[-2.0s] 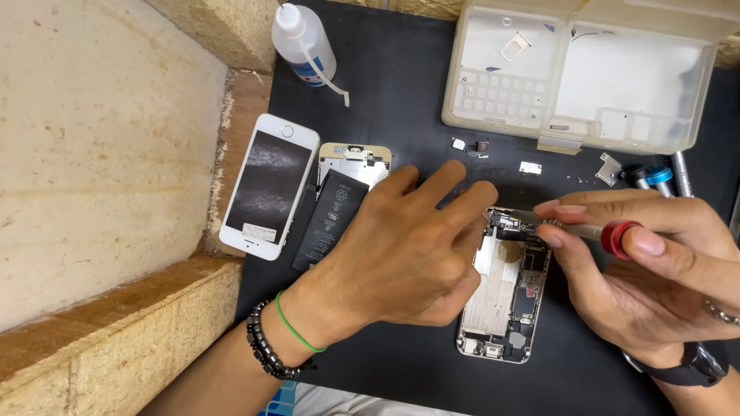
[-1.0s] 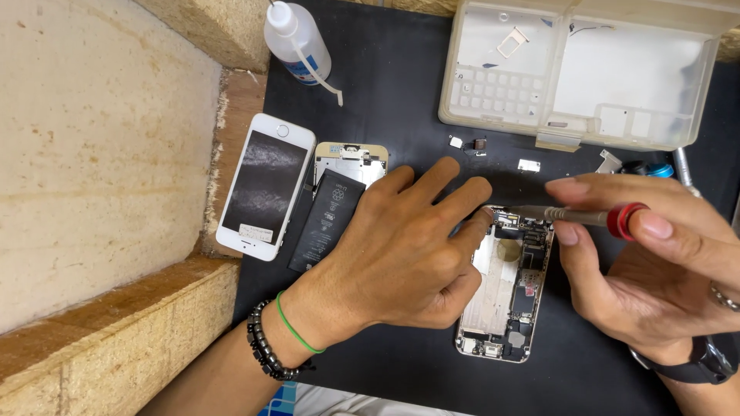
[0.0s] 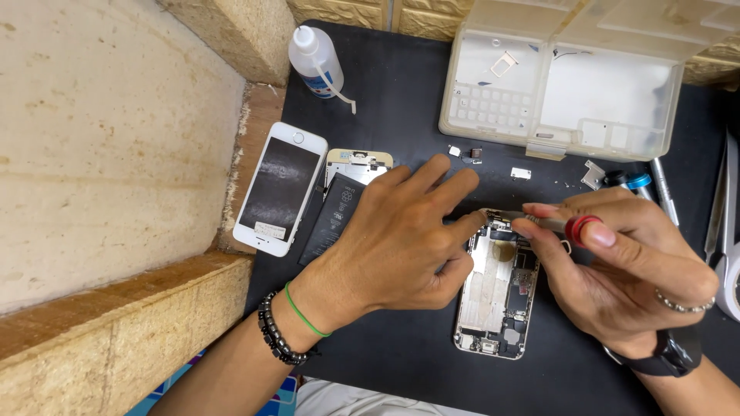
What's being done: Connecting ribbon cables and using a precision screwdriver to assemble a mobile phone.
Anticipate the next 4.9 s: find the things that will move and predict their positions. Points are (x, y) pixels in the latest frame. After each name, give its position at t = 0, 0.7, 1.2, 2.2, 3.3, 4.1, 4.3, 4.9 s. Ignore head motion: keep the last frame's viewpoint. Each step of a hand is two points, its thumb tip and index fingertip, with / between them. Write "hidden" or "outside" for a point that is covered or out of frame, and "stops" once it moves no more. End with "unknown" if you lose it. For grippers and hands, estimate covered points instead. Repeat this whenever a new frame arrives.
silver precision screwdriver with red cap: (553, 224) (616, 210) (626, 202) (621, 204) (625, 205) (621, 206) (622, 205) (610, 194)
left hand: (453, 241)/(458, 227) (445, 238)/(443, 238) (449, 254)/(451, 240) (455, 258)/(456, 236) (471, 274)/(456, 262) (460, 264)/(448, 254) (459, 261)/(459, 241) (459, 265)/(462, 244)
right hand: (523, 222)/(582, 208) (595, 205)/(691, 199) (607, 191)/(672, 180) (601, 196)/(699, 195) (606, 202)/(699, 189) (604, 201)/(693, 190) (603, 201)/(692, 187) (597, 180)/(667, 168)

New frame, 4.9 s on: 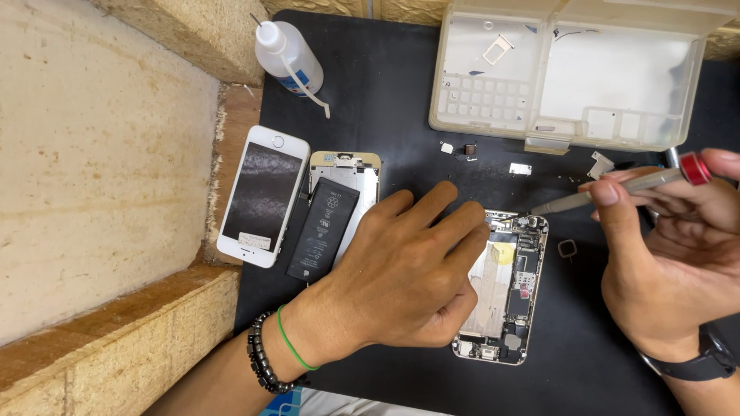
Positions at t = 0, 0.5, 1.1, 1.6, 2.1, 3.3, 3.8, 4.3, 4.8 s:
silver precision screwdriver with red cap: (619, 190) (611, 173) (636, 252) (620, 259) (613, 267) (606, 261) (596, 257) (594, 258) (602, 262)
left hand: (452, 273)/(455, 251) (451, 273)/(453, 254) (441, 259)/(426, 269) (442, 263)/(426, 265) (441, 256)/(423, 268) (441, 264)/(429, 259) (442, 262)/(432, 254) (439, 259)/(432, 252) (440, 257)/(425, 260)
right hand: (605, 174)/(684, 160) (609, 158)/(649, 141) (648, 244)/(646, 248) (629, 251)/(629, 267) (628, 279)/(624, 266) (620, 255)/(620, 259) (615, 254)/(615, 253) (614, 257)/(614, 260) (621, 262)/(620, 265)

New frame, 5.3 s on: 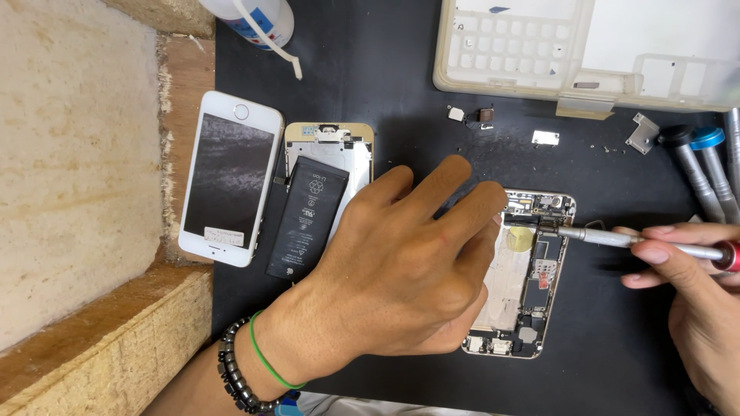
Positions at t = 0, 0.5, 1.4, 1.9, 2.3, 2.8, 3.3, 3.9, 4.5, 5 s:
silver precision screwdriver with red cap: (632, 242) (634, 240) (625, 242) (623, 244) (606, 247) (610, 245) (615, 245) (625, 261) (628, 255) (618, 250)
left hand: (454, 249)/(438, 261) (457, 256)/(446, 256) (461, 263)/(453, 252) (464, 257)/(477, 224) (465, 259)/(466, 240) (467, 261)/(467, 238) (483, 244)/(512, 206) (493, 227)/(512, 206) (474, 183)/(484, 222) (476, 181)/(480, 230)
right hand: (653, 242)/(659, 237) (656, 241)/(664, 236) (634, 240)/(647, 250) (628, 241)/(644, 257) (618, 247)/(624, 255) (622, 244)/(624, 251) (617, 246)/(629, 242) (623, 262)/(633, 260) (634, 267)/(653, 257) (613, 248)/(625, 253)

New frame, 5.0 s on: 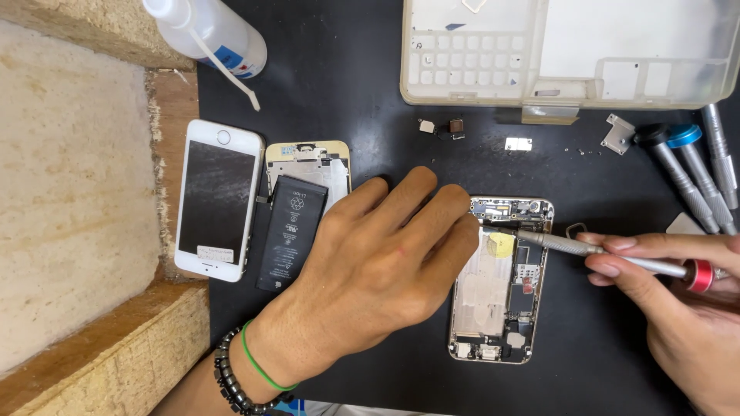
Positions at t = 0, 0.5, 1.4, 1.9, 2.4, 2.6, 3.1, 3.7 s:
silver precision screwdriver with red cap: (601, 251) (604, 247) (620, 246) (642, 227) (643, 226) (643, 225) (642, 223) (642, 218)
left hand: (435, 193)/(443, 240) (424, 194)/(437, 239) (421, 225)/(428, 275) (424, 225)/(435, 281) (467, 243)/(466, 287) (467, 247)/(463, 288) (461, 242)/(458, 274) (367, 239)/(406, 241)
right hand: (596, 249)/(608, 254) (606, 251)/(626, 243) (631, 247)/(642, 240) (661, 224)/(671, 220) (655, 220)/(663, 220) (653, 218)/(663, 219) (654, 215)/(658, 219) (653, 213)/(660, 210)

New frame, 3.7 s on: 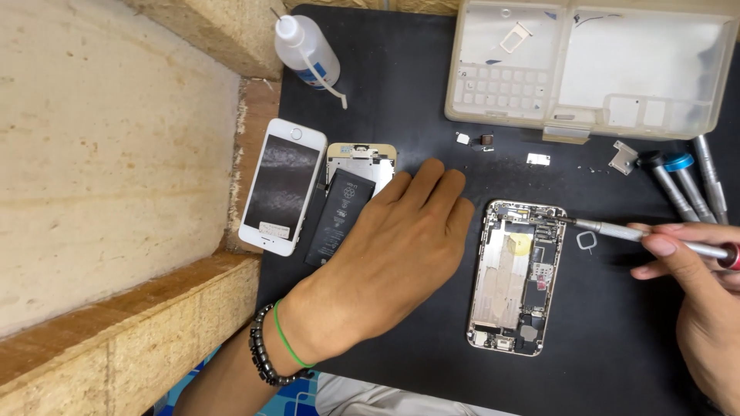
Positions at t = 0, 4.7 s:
left hand: (406, 229)/(442, 231) (355, 236)/(399, 228)

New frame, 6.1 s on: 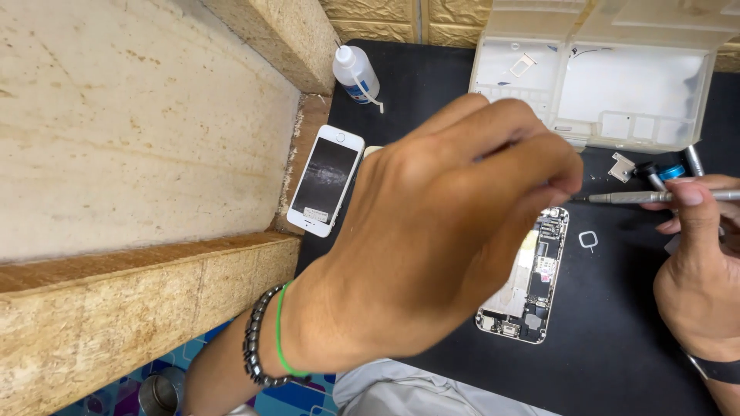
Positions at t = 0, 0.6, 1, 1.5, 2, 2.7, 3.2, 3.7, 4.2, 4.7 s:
silver precision screwdriver with red cap: (661, 198) (657, 200) (647, 207) hidden hidden (557, 200) (565, 203) (560, 204) (571, 203) (570, 202)
small black phone bracket: hidden (507, 187) (507, 181) (502, 186) (498, 166) (505, 185) (515, 191) (512, 199) stops
left hand: (551, 174)/(558, 189) (498, 176)/(508, 189) (495, 172)/(505, 184) (492, 178)/(508, 182) (487, 162)/(501, 154) (492, 172)/(508, 153) (484, 166)/(501, 157) (462, 184)/(467, 190) (476, 187)/(470, 211) (485, 199)/(459, 222)
right hand: (699, 177)/(673, 190) (700, 181)/(671, 194) (708, 195)/(678, 203) unknown

